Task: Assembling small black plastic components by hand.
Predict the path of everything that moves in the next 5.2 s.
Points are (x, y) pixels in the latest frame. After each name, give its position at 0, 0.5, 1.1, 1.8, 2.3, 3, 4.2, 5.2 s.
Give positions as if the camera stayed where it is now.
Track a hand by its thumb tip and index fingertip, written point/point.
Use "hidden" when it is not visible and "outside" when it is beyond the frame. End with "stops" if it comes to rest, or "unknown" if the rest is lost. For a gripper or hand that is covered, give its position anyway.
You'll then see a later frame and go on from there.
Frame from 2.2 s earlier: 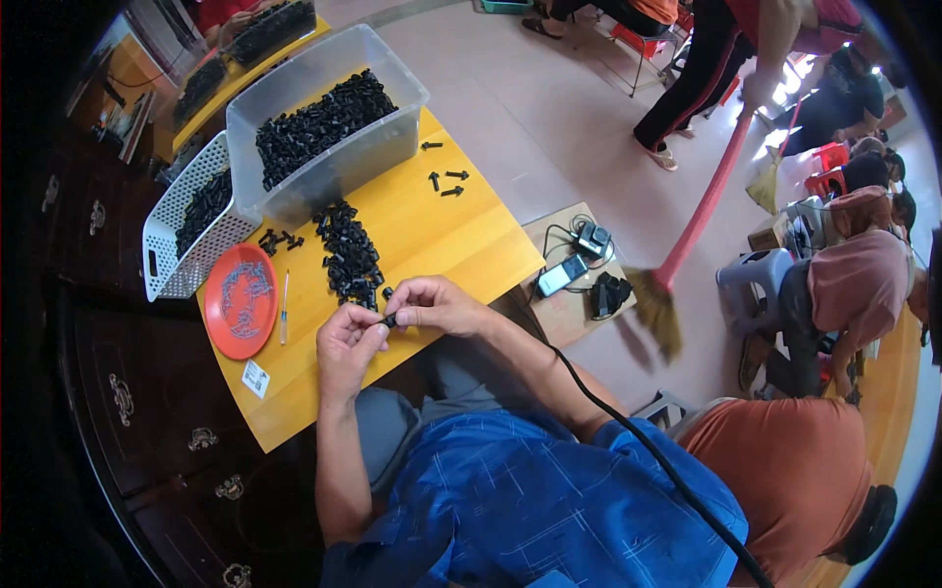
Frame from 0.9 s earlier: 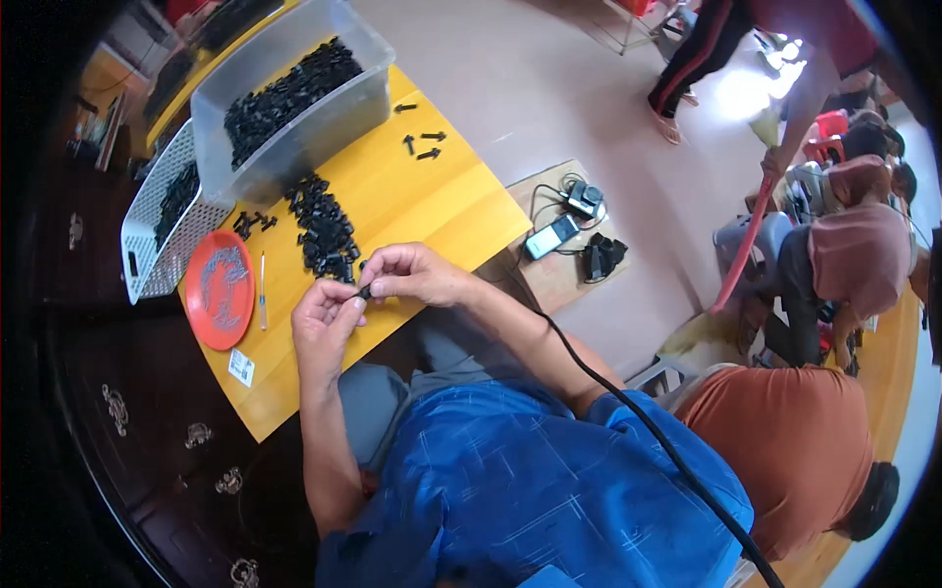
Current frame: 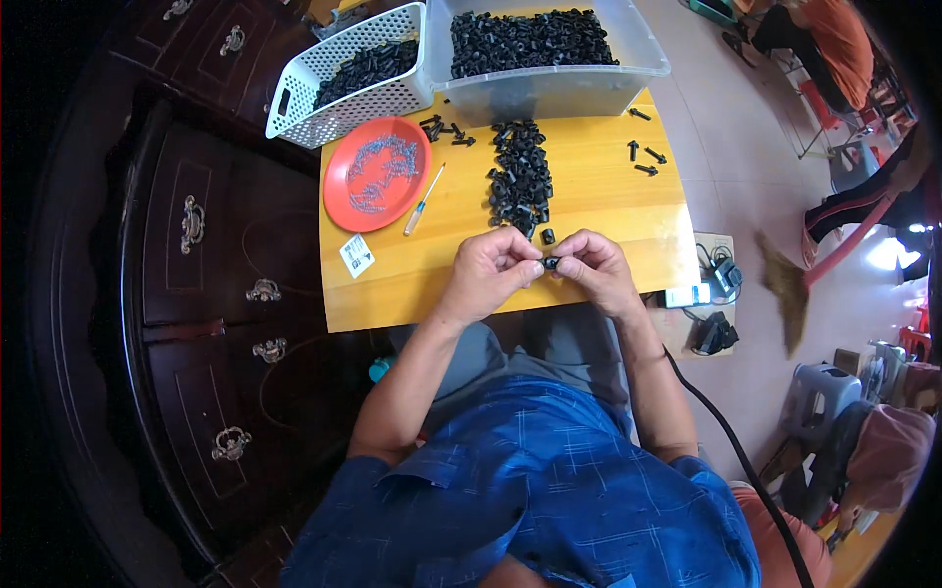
small black plastic assembly: (551, 263) (548, 265) (550, 253) (537, 257) (524, 263) (528, 260) (525, 255) (530, 261)
left hand: (538, 267)/(536, 262) (541, 267)/(540, 263) (542, 257)/(543, 246) (533, 274)/(536, 242) (523, 275)/(521, 249) (532, 273)/(528, 242) (532, 269)/(529, 246) (532, 277)/(536, 249)
right hand: (561, 263)/(558, 257) (557, 266)/(555, 260) (555, 258)/(552, 250) (545, 255)/(537, 250) (531, 253)/(524, 253) (537, 254)/(525, 257) (536, 246)/(526, 258) (539, 255)/(532, 264)

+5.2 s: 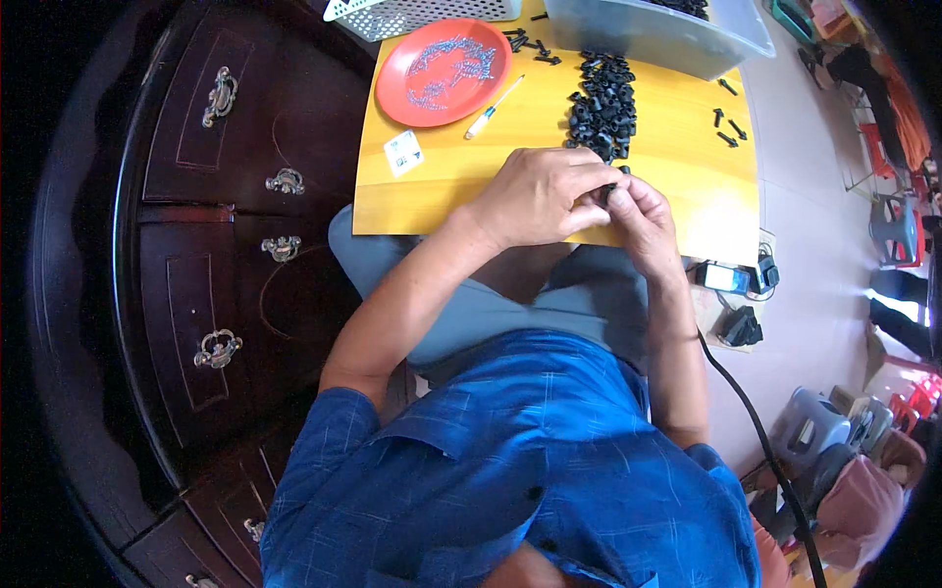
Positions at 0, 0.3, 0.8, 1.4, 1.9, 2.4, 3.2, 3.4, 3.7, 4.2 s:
small black plastic assembly: (605, 193) (601, 184) (593, 169) hidden hidden hidden hidden hidden hidden hidden
left hand: (607, 209)/(617, 181) (604, 196)/(606, 190) (580, 170)/(579, 167) outside (387, 238)/(397, 239) (497, 337)/(498, 338) (519, 333)/(521, 334) (519, 333)/(520, 333) (481, 306)/(485, 306) (436, 125)/(431, 111)
right hand: (614, 190)/(603, 198) (616, 202)/(605, 208) (603, 204)/(599, 201) (600, 206)/(597, 205) (609, 203)/(604, 200) (611, 184)/(608, 187) (622, 174)/(620, 182) (625, 181)/(624, 188) (598, 188)/(597, 195) (604, 184)/(607, 186)

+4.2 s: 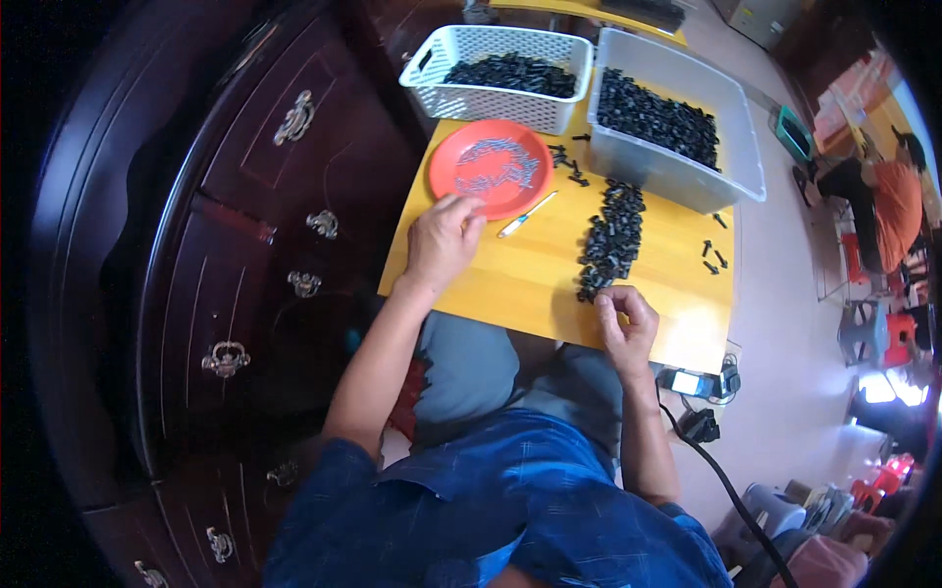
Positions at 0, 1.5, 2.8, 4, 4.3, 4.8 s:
tiny metal spring: hidden (505, 235) (618, 298) hidden hidden hidden
left hand: (480, 219)/(478, 205) (499, 238)/(497, 233) (610, 292)/(610, 292) (624, 311)/(627, 300) (619, 279)/(629, 257) (586, 224)/(592, 211)
right hand: (605, 297)/(607, 299) (622, 296)/(628, 286) (647, 296)/(643, 288) (630, 308)/(623, 302) (661, 303)/(653, 296) (656, 296)/(649, 289)

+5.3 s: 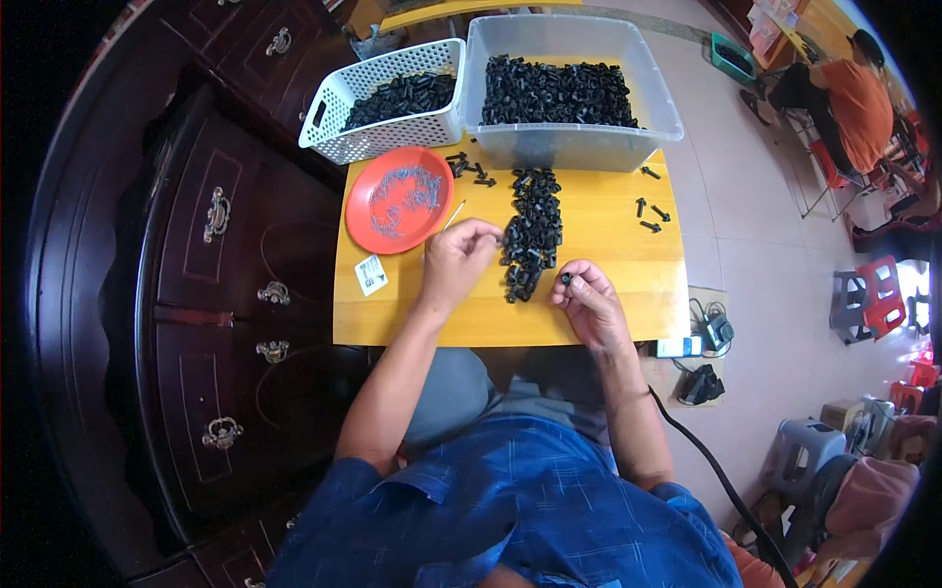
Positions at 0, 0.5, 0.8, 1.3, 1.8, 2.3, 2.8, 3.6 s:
small black plastic cap: (567, 278) (554, 287) (550, 288) (542, 292) (544, 278) (545, 282) (498, 276) hidden
small black plastic stem: (500, 238) (546, 288) (544, 289) (539, 291) (542, 278) (543, 282) (498, 276) hidden
left hand: (489, 241)/(496, 234) (540, 284)/(546, 280) (539, 288)/(544, 285) (532, 288)/(534, 290) (537, 292)/(539, 267) (541, 292)/(543, 267) (501, 286)/(499, 264) (367, 133)/(396, 111)
right hand: (577, 278)/(567, 272) (563, 288)/(559, 279) (558, 292)/(556, 285) unknown

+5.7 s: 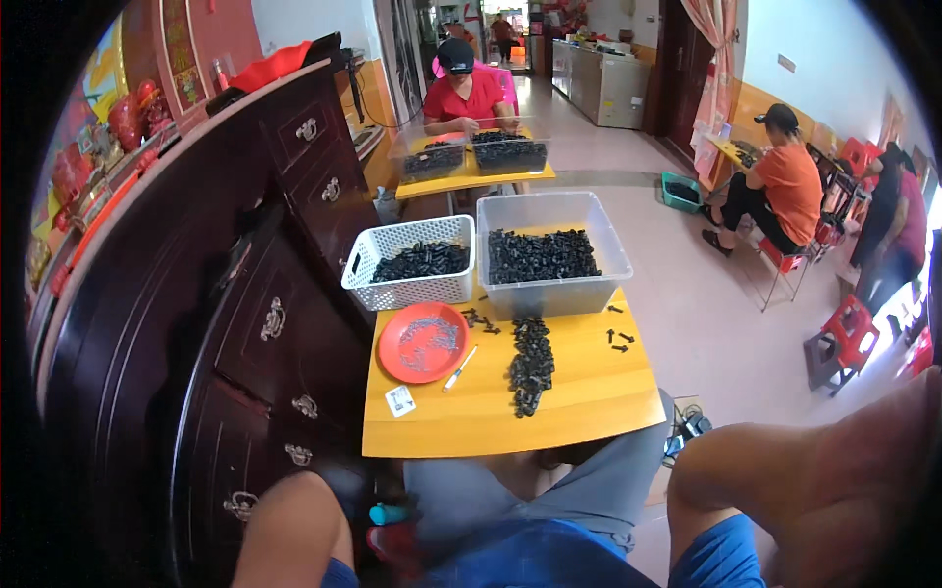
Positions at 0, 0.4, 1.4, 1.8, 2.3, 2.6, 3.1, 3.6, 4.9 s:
small black plastic cap: hidden hidden hidden (531, 406) (551, 399) (559, 393) (558, 397) (556, 396) hidden

